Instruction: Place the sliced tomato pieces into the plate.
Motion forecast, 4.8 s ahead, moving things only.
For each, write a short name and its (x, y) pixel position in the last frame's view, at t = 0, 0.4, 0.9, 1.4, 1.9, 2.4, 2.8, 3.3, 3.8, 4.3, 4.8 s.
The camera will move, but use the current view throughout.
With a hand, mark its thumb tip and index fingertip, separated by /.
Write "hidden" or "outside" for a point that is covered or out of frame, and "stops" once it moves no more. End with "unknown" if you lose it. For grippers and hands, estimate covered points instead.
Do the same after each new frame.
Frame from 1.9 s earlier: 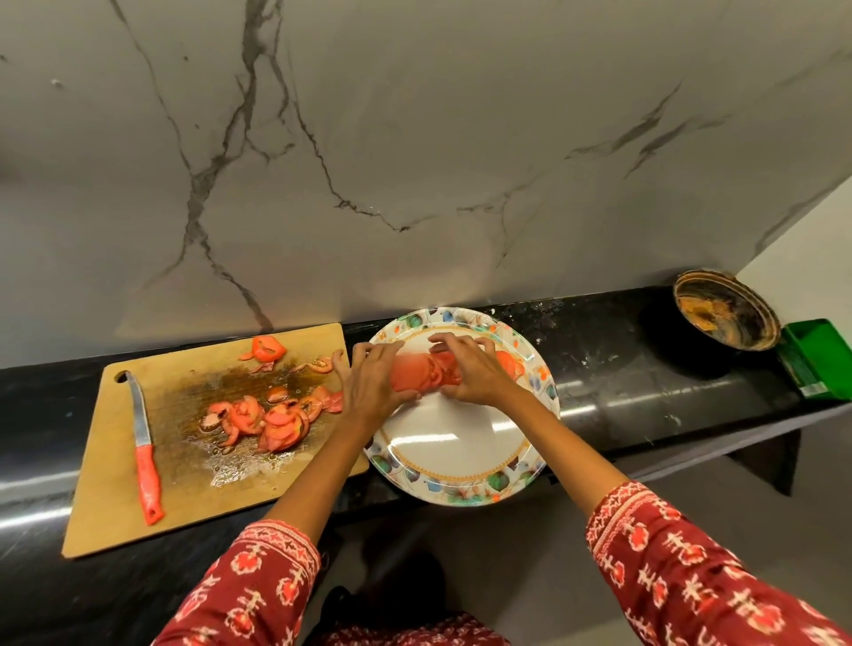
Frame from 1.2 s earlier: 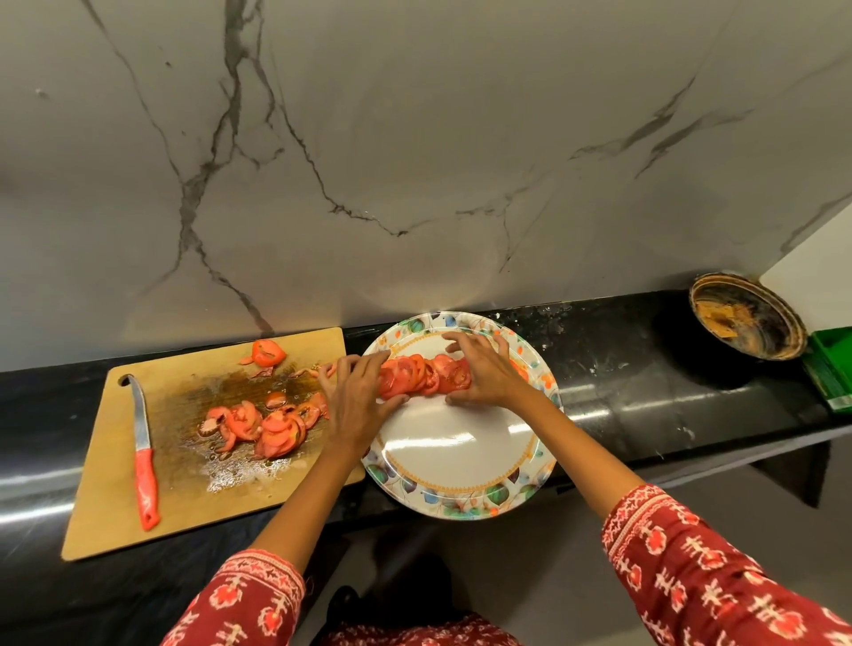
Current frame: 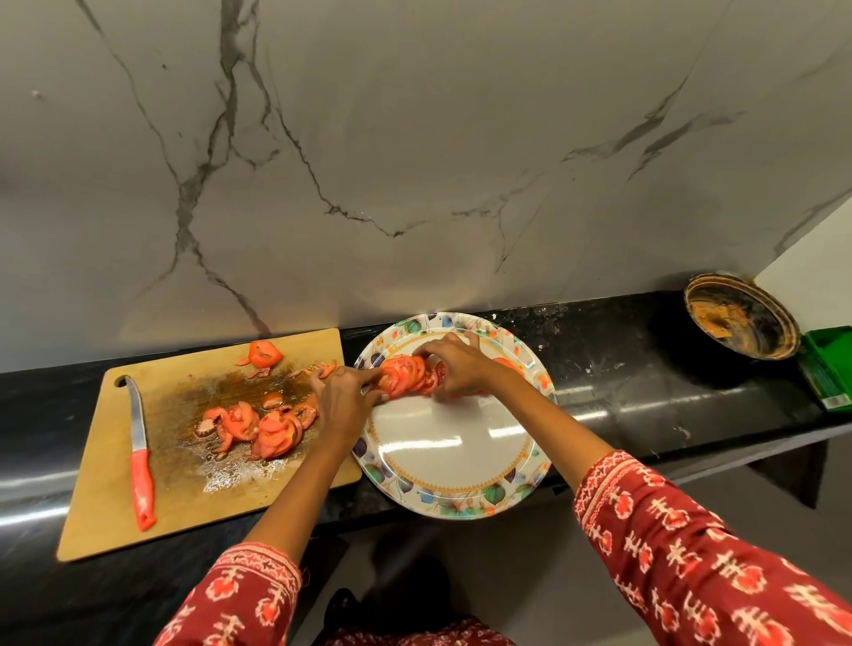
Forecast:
row of overlapping tomato slices: (421, 376) (431, 379) (440, 379) (440, 380) (446, 378) (443, 379) (431, 380) (428, 381) (430, 378) (427, 377) (438, 391)
left hand: (385, 390)/(377, 367) (402, 394)/(392, 370) (402, 394)/(390, 371) (404, 394)/(390, 371) (403, 394)/(390, 371) (404, 395)/(390, 371) (405, 396)/(392, 372) (425, 403)/(399, 342) (405, 400)/(384, 346) (397, 388)/(384, 355) (374, 378)/(356, 349)
right hand: (429, 395)/(415, 356) (441, 397)/(430, 356) (450, 396)/(444, 346) (464, 379)/(445, 358) (473, 381)/(441, 353) (454, 394)/(441, 349) (437, 395)/(425, 338) (428, 399)/(416, 340) (429, 396)/(422, 333) (422, 395)/(417, 336) (390, 363)/(391, 326)

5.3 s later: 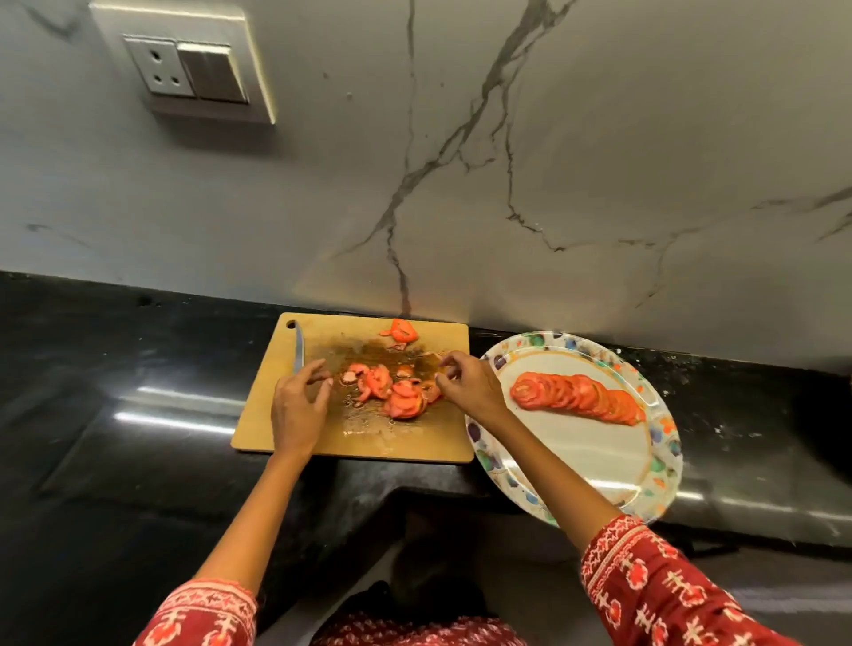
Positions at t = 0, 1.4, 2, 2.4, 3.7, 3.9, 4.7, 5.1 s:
round tomato slice: hidden (410, 364) (511, 370) (525, 375) (517, 383) (517, 383) hidden hidden
thin tomato slice: hidden hidden hidden hidden hidden (412, 387) (438, 379) (516, 370)
left hand: (330, 383)/(323, 361) (405, 367)/(406, 344) (464, 382)/(468, 365) (505, 397)/(494, 370) (418, 364)/(413, 358) (364, 369)/(363, 358) (346, 377)/(348, 360) (372, 377)/(375, 360)
right hand: (436, 375)/(440, 367) (448, 359)/(445, 352) (520, 374)/(522, 369) (534, 375)/(534, 371) (493, 357)/(489, 349) (453, 371)/(452, 367) (440, 378)/(441, 370) (522, 367)/(520, 363)

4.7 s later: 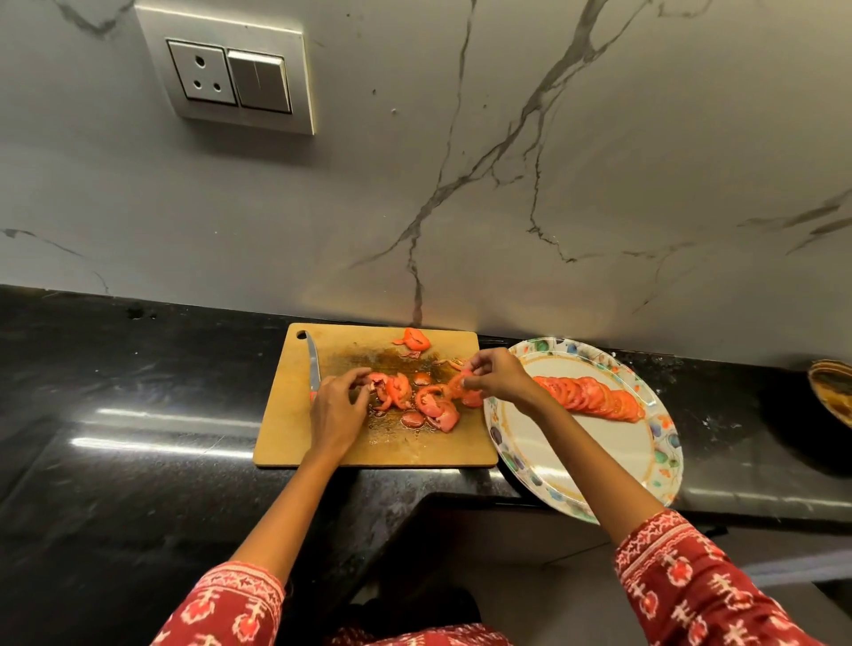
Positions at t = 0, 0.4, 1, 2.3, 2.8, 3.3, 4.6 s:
thin tomato slice: (461, 385) (531, 374) (520, 391) hidden hidden hidden hidden
left hand: (369, 386)/(368, 369) (394, 386)/(396, 368) (393, 386)/(393, 367) (367, 387)/(366, 369) (365, 387)/(366, 370) (370, 391)/(370, 371) (393, 390)/(393, 370)
right hand: (463, 384)/(464, 376) (538, 371)/(535, 367) (521, 378)/(528, 377) (472, 386)/(468, 381) (457, 385)/(452, 379) (459, 396)/(460, 386) (469, 399)/(470, 388)

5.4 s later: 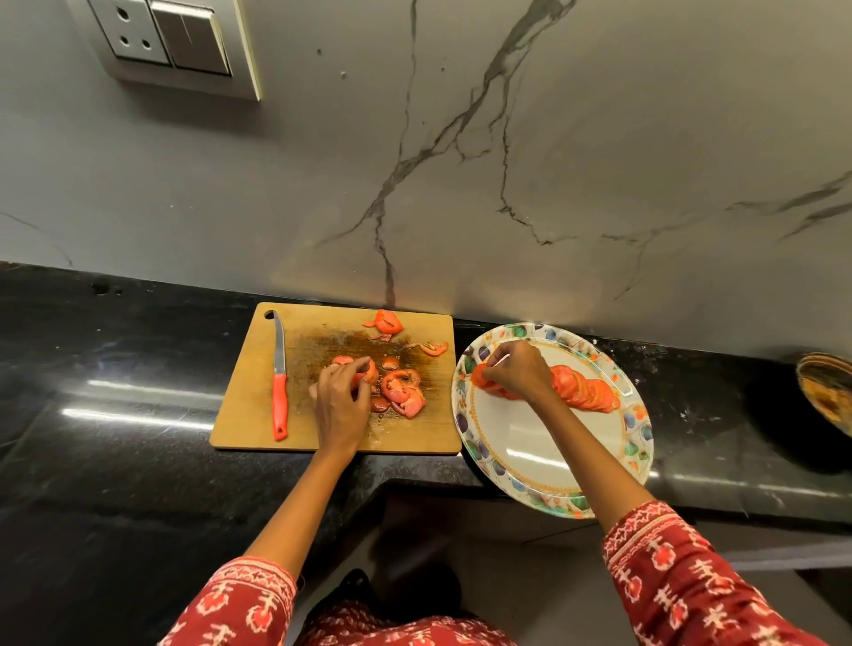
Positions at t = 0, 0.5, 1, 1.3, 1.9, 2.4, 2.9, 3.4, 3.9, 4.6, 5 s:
red tomato slice: hidden (410, 403) (391, 386) (410, 396) (613, 391) (631, 393) (628, 399) stops
pulpy tomato slice: hidden hidden hidden hidden (402, 399) (402, 399) (402, 399) (402, 399) (402, 399) (410, 396) (491, 388)
left hand: (362, 379)/(366, 359) (334, 384)/(334, 360) (324, 381)/(327, 358) (351, 377)/(355, 357) (456, 400)/(462, 383) (482, 409)/(488, 390) (489, 411)/(493, 392) (475, 411)/(481, 393) (382, 405)/(385, 383) (352, 392)/(352, 369) (422, 388)/(424, 367)
right hand: (478, 372)/(488, 368) (453, 359)/(455, 360) (387, 386)/(388, 362) (417, 385)/(414, 381) (605, 387)/(609, 384) (634, 392)/(639, 392) (637, 397)/(636, 399) (640, 389)/(633, 393) (469, 365)/(470, 365) (414, 402)/(418, 392) (503, 396)/(505, 383)

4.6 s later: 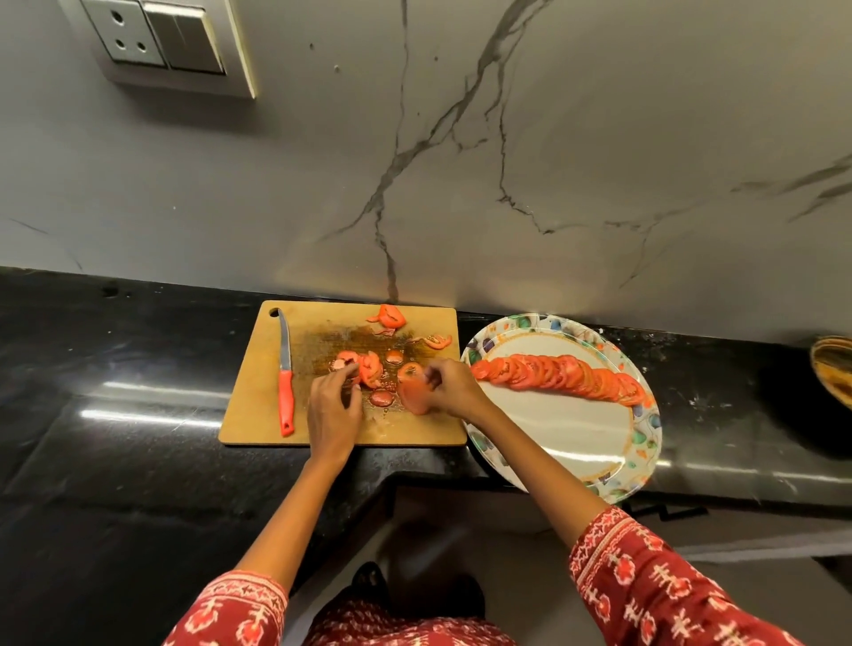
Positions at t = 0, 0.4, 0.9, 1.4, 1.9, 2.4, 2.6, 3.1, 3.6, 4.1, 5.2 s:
pulpy tomato slice: (414, 389) (495, 380) (652, 389) (635, 383) (653, 387) (653, 392) (653, 391) (651, 388) (634, 386) (626, 386) (622, 386)
left hand: (356, 387)/(355, 364) (424, 381)/(426, 360) (502, 391)/(508, 368) (495, 392)/(502, 370) (587, 387)/(573, 362) (627, 403)/(625, 345) (622, 407)/(625, 350) (630, 405)/(627, 362) (631, 391)/(621, 353) (631, 400)/(615, 347) (600, 378)/(572, 330)
right hand: (418, 395)/(422, 386) (506, 387)/(507, 374) (658, 387)/(664, 382) (641, 381)/(640, 376) (660, 380)/(659, 378) (664, 394)/(660, 386) (662, 393)/(658, 385) (657, 386)/(655, 378) (650, 385)/(641, 377) (639, 374)/(629, 366) (638, 364)/(627, 339)

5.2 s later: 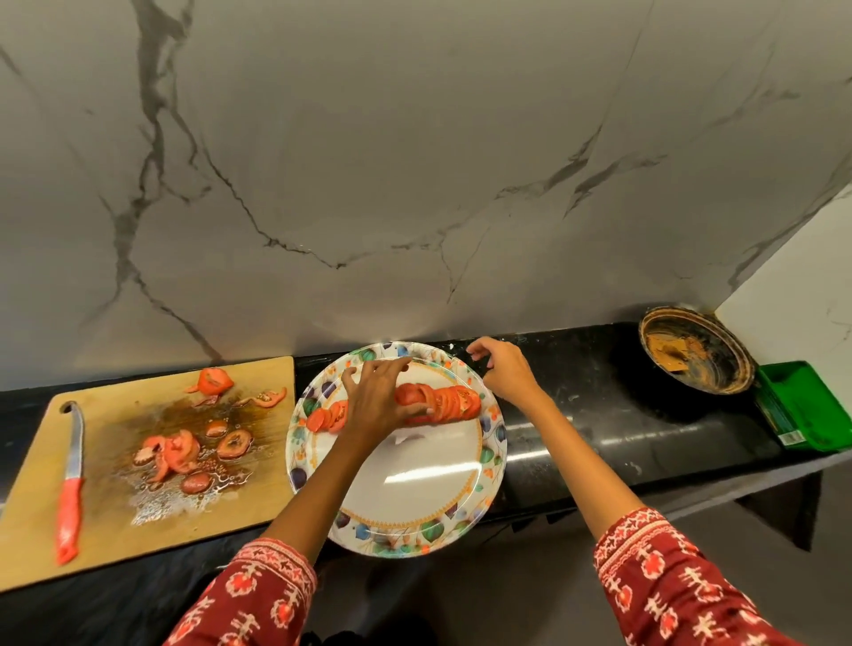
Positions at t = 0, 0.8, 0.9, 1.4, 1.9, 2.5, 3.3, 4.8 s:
ring-shaped tomato slice: (234, 444) (234, 444) (233, 445) (225, 420) (249, 446) (249, 446) (249, 446) hidden
bright red tomato end piece: (214, 382) (214, 382) (214, 382) (214, 382) (214, 382) (204, 388) (251, 443) (316, 410)
left hand: (436, 403)/(409, 357) (120, 463)/(112, 443) (116, 465)/(108, 444) (104, 455)/(107, 434) (115, 449)/(120, 428) (115, 450)/(117, 426) (144, 444)/(149, 422) (266, 427)/(271, 400)
right hand: (482, 377)/(468, 352) (238, 429)/(239, 416) (228, 439)/(230, 423) (219, 420)/(225, 417) (226, 418)/(221, 415) (203, 393)/(204, 391) (248, 450)/(252, 424) (310, 394)/(325, 395)

